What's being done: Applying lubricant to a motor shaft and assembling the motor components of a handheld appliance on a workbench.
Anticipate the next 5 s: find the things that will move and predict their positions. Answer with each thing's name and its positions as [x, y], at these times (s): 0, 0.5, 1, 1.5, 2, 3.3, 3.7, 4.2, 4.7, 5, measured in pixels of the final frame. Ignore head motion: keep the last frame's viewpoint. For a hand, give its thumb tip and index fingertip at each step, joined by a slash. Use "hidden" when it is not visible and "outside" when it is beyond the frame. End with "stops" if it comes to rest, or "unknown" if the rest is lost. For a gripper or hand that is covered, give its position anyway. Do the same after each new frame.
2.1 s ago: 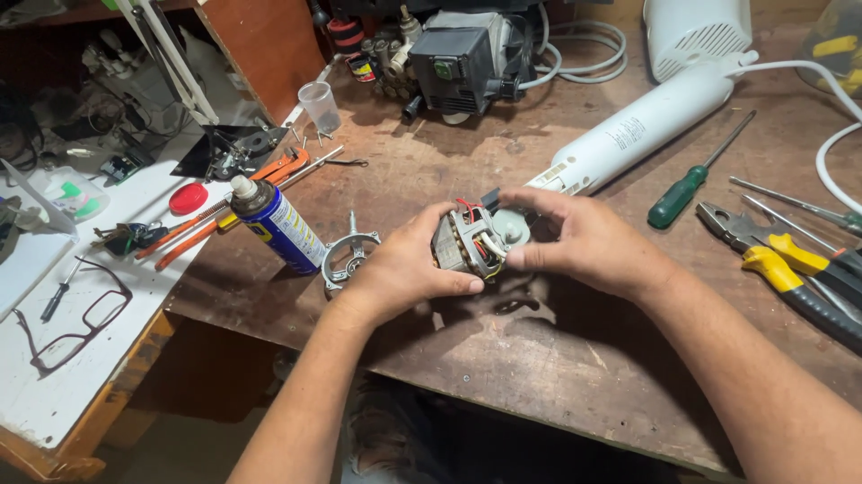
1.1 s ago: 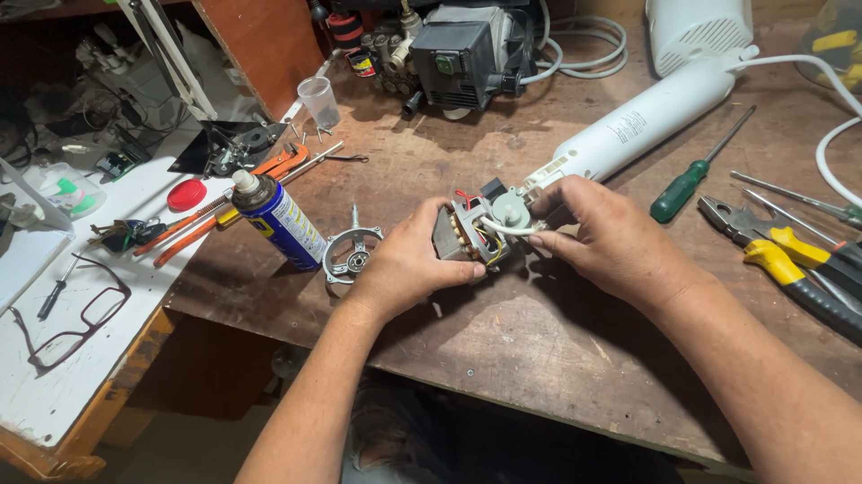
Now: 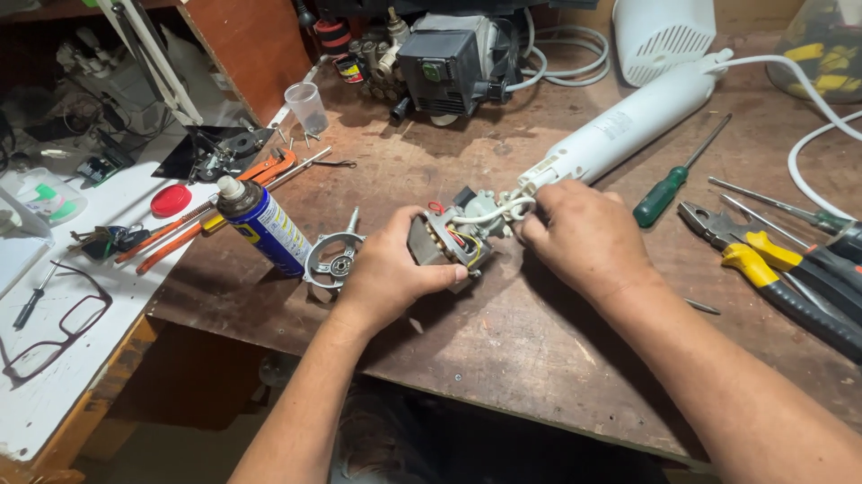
electric motor assembly: [453, 238] [467, 248] [468, 245] [471, 247] [467, 249] [469, 265] [475, 267] stops
white cylindrical appliance body: [625, 125] [640, 136] [655, 146] stops
left hand: [465, 274]/[427, 214] [473, 294]/[440, 221] [480, 285]/[443, 219] [480, 289]/[447, 223] [474, 292]/[448, 223] [476, 311]/[433, 232] [474, 325]/[440, 240] [476, 316]/[444, 239] [479, 315]/[444, 242] [472, 291]/[440, 246]
right hand: [520, 217]/[539, 216] [530, 230]/[530, 225] [523, 256]/[543, 262] [502, 256]/[503, 249] [497, 265]/[521, 256] [470, 239]/[465, 226] [482, 244]/[473, 224] [490, 241]/[487, 236] [492, 251]/[482, 223] [502, 270]/[488, 219]

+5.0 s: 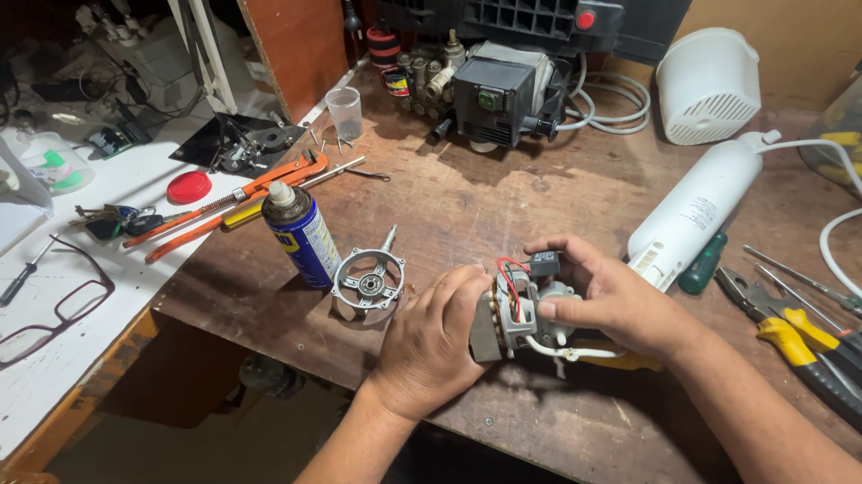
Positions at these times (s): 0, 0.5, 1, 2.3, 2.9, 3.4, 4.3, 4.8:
electric motor assembly: [517, 307] [514, 306] [516, 333] [526, 342] [513, 343] [530, 335] [531, 340] [531, 343]
left hand: [509, 328]/[486, 278] [471, 358]/[456, 269] [474, 356]/[459, 354] [474, 373]/[449, 390] [450, 376]/[463, 374] [452, 355]/[449, 357] [460, 349]/[451, 348] [462, 351]/[452, 346]
right hand: [541, 310]/[527, 254] [551, 308]/[529, 249] [519, 397]/[494, 292] [556, 398]/[516, 301] [533, 396]/[494, 300] [562, 371]/[545, 304] [570, 371]/[558, 333] [572, 373]/[569, 335]

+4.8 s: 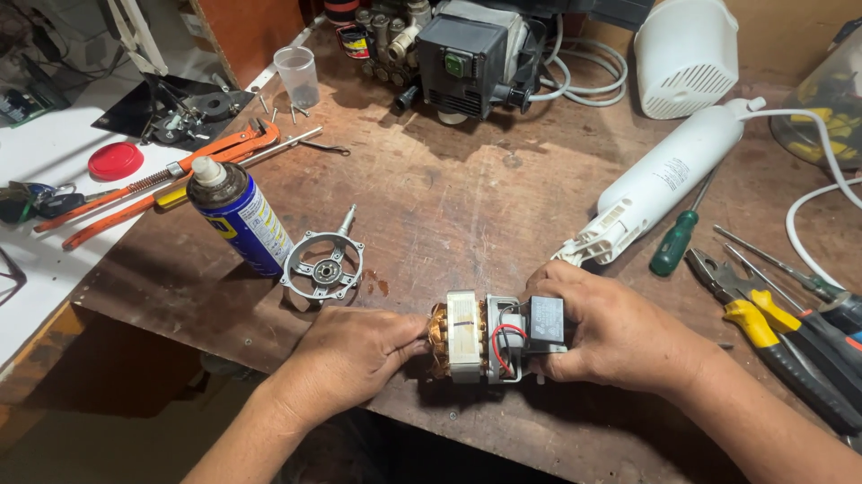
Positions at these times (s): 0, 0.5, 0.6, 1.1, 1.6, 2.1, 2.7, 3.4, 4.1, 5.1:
electric motor assembly: [494, 337] [495, 339] [495, 337] [496, 341] [497, 335] [480, 320] [505, 311] [487, 295] [475, 282] [479, 284]
yellow-handled screwdriver: hidden [691, 333] [691, 333] [691, 333] [691, 333] [691, 333] [691, 333] [691, 333] [632, 343] [587, 340]
left hand: [422, 346]/[411, 342] [419, 345]/[417, 338] [418, 344]/[418, 337] [419, 345]/[424, 337] [422, 340]/[405, 338] [416, 321]/[401, 323] [524, 315]/[506, 262] [479, 264]/[487, 240] [477, 221]/[490, 225] [484, 231]/[457, 262]
right hand: [536, 370]/[533, 329] [543, 370]/[538, 328] [542, 370]/[537, 330] [542, 374]/[539, 333] [534, 366]/[539, 324] [519, 366]/[506, 259] [535, 335]/[544, 291] [727, 258]/[722, 225] [564, 345]/[568, 328] [602, 364]/[587, 329]

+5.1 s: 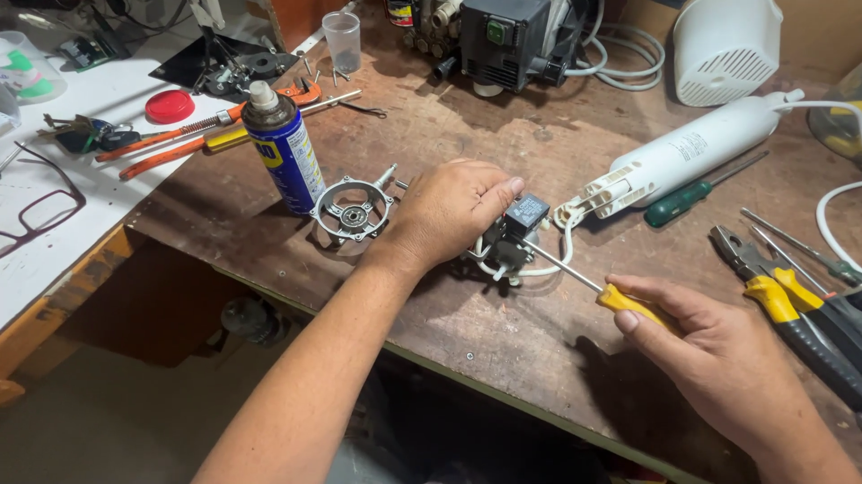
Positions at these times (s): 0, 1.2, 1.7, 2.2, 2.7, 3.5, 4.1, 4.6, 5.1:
left hand: [517, 181]/[487, 214] [517, 182]/[489, 215] [515, 183]/[487, 212] [515, 182]/[487, 213] [515, 182]/[487, 215] [516, 182]/[496, 213] [517, 185]/[518, 205] [517, 185]/[509, 210] [512, 184]/[507, 210]
right hand: [622, 319]/[609, 288] [626, 313]/[612, 277] [614, 333]/[611, 277] [610, 335]/[610, 283] [622, 317]/[616, 273] [625, 309]/[607, 285] [620, 322]/[609, 283] [619, 323]/[610, 284] [613, 298]/[576, 276]

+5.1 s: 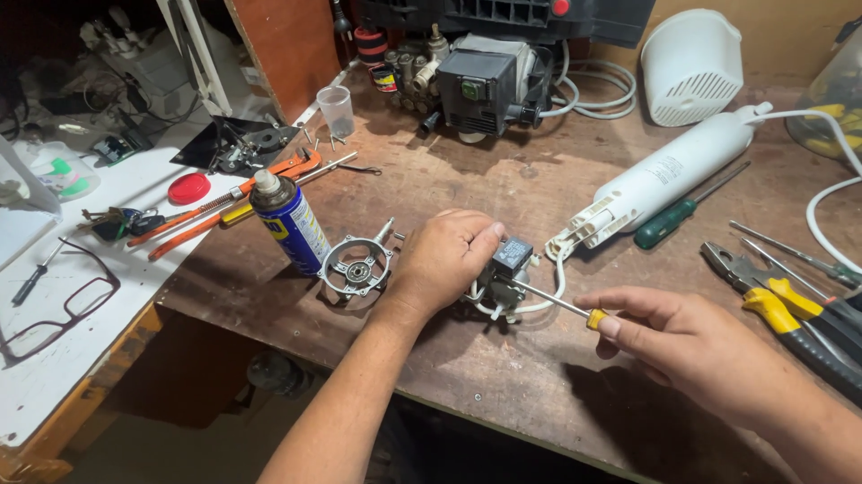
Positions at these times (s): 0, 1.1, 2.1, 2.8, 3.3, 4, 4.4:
electric motor assembly: [501, 274] [495, 277] [485, 269] [485, 268] [482, 263] [487, 267] [495, 275]
yellow-handled screwdriver: [597, 320] [547, 288] [611, 319] [615, 328] [619, 329] [645, 318] [658, 312]
left hand: [496, 229]/[495, 251] [496, 222]/[494, 243] [521, 215]/[483, 238] [513, 196]/[514, 233] [503, 187]/[502, 221] [453, 320]/[466, 220] [465, 323]/[451, 258]
right hand: [604, 327]/[568, 307] [608, 347]/[566, 295] [608, 319]/[575, 300] [628, 334]/[587, 306] [627, 328]/[592, 311] [511, 312]/[531, 228] [499, 278]/[529, 253]

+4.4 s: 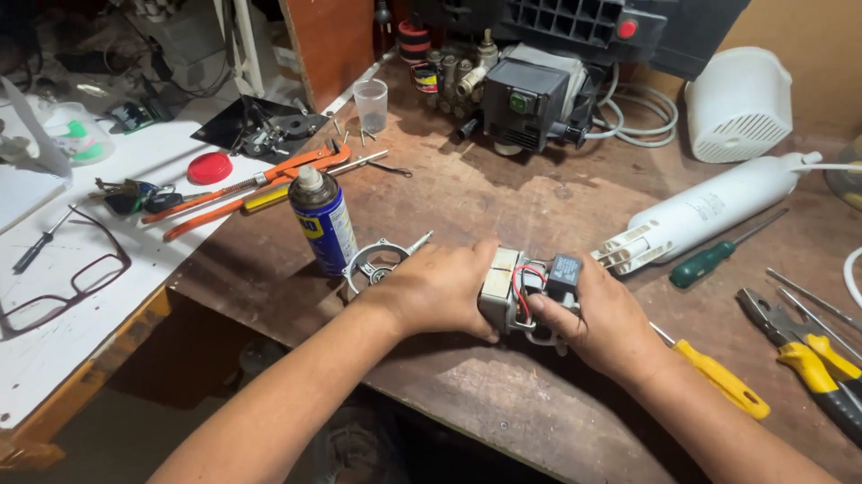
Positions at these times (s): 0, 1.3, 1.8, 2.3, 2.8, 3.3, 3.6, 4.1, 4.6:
electric motor assembly: [525, 292] [529, 280] [528, 280] [540, 248] [550, 241] [554, 243] [555, 248] [555, 238] [553, 247]
white cylindrical appliance body: [704, 210] [704, 210] [704, 210] [704, 210] [704, 210] [716, 204] [730, 190] [720, 193] [714, 196]
left hand: [494, 340]/[484, 270] [538, 323]/[498, 234] [538, 327]/[495, 220] [552, 261]/[519, 213] [568, 241]/[519, 216] [575, 231]/[526, 214] [568, 206]/[528, 212] [561, 275]/[523, 207] [575, 291]/[540, 197]
right hand: [529, 296]/[559, 271] [548, 329]/[572, 235] [537, 329]/[555, 257] [579, 254]/[558, 249] [569, 287]/[592, 242] [605, 258]/[613, 254] [597, 199]/[598, 190] [598, 264]/[604, 223] [572, 296]/[583, 262]

